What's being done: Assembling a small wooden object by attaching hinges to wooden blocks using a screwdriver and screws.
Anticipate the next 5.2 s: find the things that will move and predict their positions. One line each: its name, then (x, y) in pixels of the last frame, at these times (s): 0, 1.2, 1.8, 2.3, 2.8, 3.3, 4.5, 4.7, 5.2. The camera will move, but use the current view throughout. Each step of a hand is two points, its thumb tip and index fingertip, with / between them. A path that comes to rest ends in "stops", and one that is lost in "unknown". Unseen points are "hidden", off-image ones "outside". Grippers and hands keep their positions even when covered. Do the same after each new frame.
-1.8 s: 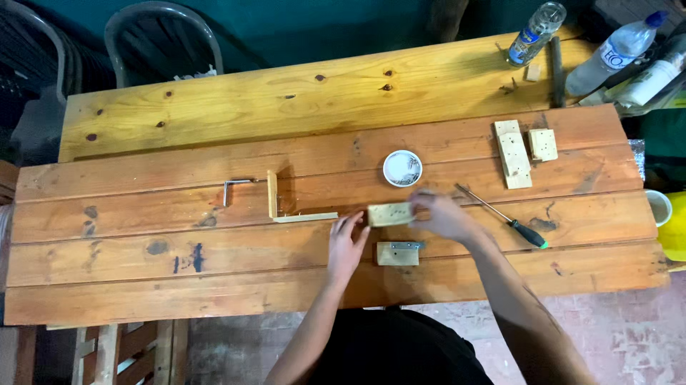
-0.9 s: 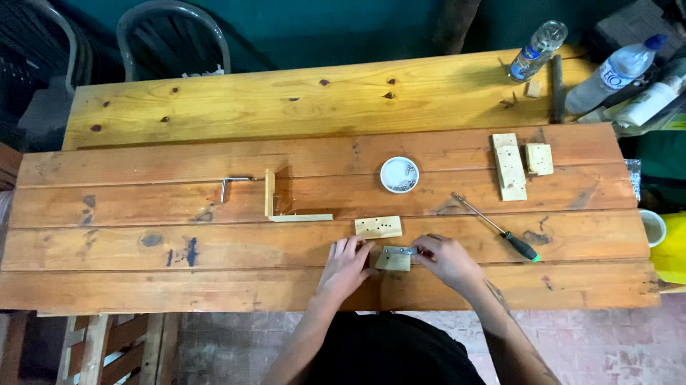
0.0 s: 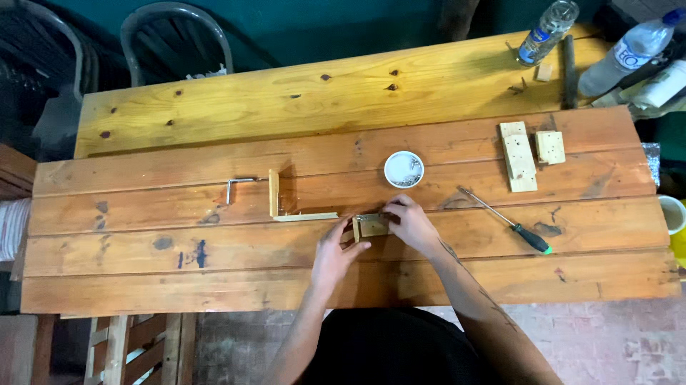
left hand: (371, 242)/(351, 215) (368, 233)/(352, 206) (364, 229)/(350, 208) (398, 256)/(380, 258) (393, 240)/(375, 226) (388, 237)/(374, 224) stops
right hand: (387, 224)/(383, 212) (385, 221)/(386, 214) (385, 220)/(385, 213) (386, 223)/(388, 213) (383, 216)/(385, 209) (415, 172)/(413, 176) (397, 176)/(400, 178) (394, 173)/(398, 173) (387, 213)/(384, 211)

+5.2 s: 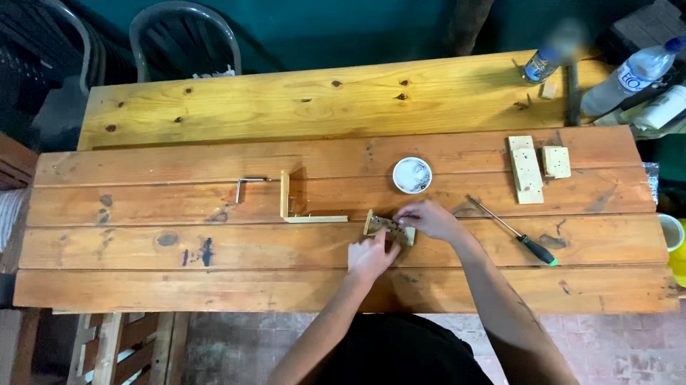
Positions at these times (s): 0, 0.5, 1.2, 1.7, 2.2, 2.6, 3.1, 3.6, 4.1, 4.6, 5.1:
long drilled wooden block: (393, 232) (393, 233) (382, 224) (381, 230) stops
short wooden block with metal bracket: (369, 222) (369, 222) (376, 204) stops
green and black screwdriver: (522, 238) (522, 238) (522, 238) (522, 238) (522, 238) (524, 238) (499, 238) (414, 220) (412, 219) (400, 217) (411, 220)
small metal screw: (396, 220) (391, 221) (394, 226) (390, 225) stops
left hand: (400, 244)/(385, 229) (399, 246)/(384, 229) (392, 244)/(388, 224) (384, 241)/(387, 223) (385, 230)/(390, 227) stops
right hand: (399, 222)/(396, 220) (395, 225)/(393, 222) (394, 230)/(393, 226) (390, 227)/(392, 224) (388, 227)/(395, 227) (506, 248)/(528, 234) (497, 240)/(513, 229) (410, 222)/(416, 212) (408, 221)/(412, 211) (396, 219)/(389, 194) (394, 216)/(428, 222)

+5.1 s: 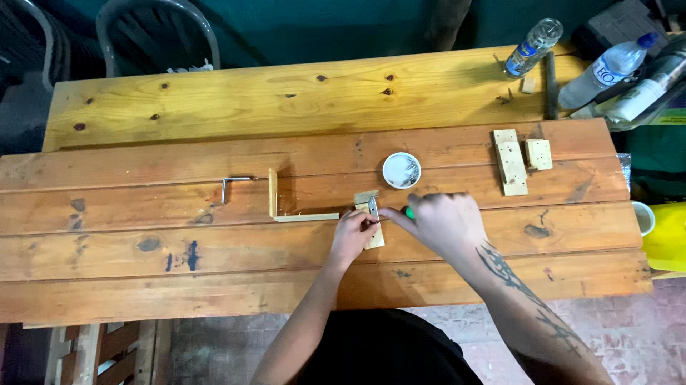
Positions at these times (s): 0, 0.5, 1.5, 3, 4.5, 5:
green and black screwdriver: (405, 213) (400, 213) (401, 219) (396, 219) (453, 215) (453, 215)
right hand: (388, 209)/(422, 214) (396, 198)/(421, 209) (393, 222)/(419, 217) (399, 226)/(404, 217) (413, 168)/(411, 176) (391, 209)/(389, 202)

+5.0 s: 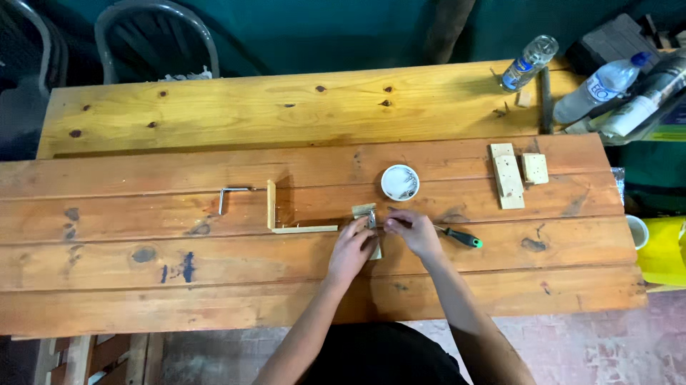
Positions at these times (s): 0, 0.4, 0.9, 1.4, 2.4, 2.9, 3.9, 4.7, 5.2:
green and black screwdriver: (447, 231) (447, 231) (447, 231) (447, 231) (447, 231) (452, 236) (401, 220) stops
left hand: (375, 239)/(374, 234) (377, 238)/(374, 233) (379, 239)/(374, 236) (373, 234)/(372, 236) (373, 223)/(372, 219) (373, 223)/(372, 221) stops
right hand: (389, 222)/(387, 215) (380, 225)/(378, 219) (377, 220)/(385, 209) (373, 217)/(386, 209) (374, 219)/(387, 214) (463, 254)/(464, 234) (408, 212)/(412, 199) (412, 209)/(422, 200) (414, 212)/(423, 201)

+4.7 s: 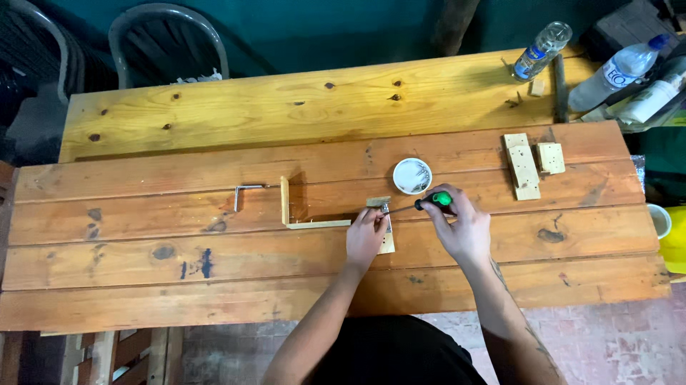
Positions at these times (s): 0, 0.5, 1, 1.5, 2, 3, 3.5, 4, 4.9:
green and black screwdriver: (420, 204) (422, 206) (404, 201) (402, 204) (410, 196) (404, 195) (402, 200) (400, 202) (473, 237)
right hand: (424, 202)/(434, 193) (426, 204)/(435, 194) (413, 212)/(405, 184) (395, 208)/(403, 191) (399, 198)/(415, 187) (396, 203)/(401, 181) (400, 216)/(400, 189) (392, 211)/(398, 188) (483, 251)/(492, 239)

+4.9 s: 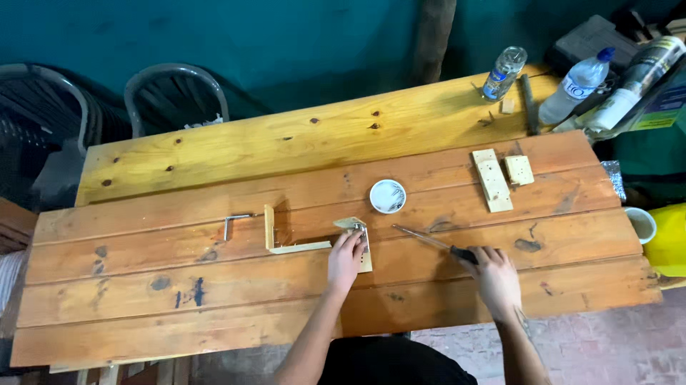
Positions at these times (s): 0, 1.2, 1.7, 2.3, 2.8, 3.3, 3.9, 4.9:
long drilled wooden block: (363, 252) (362, 248) (362, 254) (315, 221) (278, 197) stops
short wooden block with metal bracket: (349, 224) (383, 231) (386, 233) (339, 195) (298, 174) (293, 177) stops
green and black screwdriver: (452, 250) (456, 224) stops
left hand: (366, 244)/(362, 233) (361, 267)/(357, 247) (368, 285)/(353, 261) (323, 245)/(312, 233) (280, 218)/(270, 208) (276, 217)/(262, 199) stops
right hand: (462, 263)/(470, 251) (391, 242)/(391, 226) (389, 241)/(393, 231) (346, 201)/(351, 196) (307, 182)/(315, 178) (303, 185)/(307, 180) (299, 185)/(301, 178) (301, 184)/(297, 176)

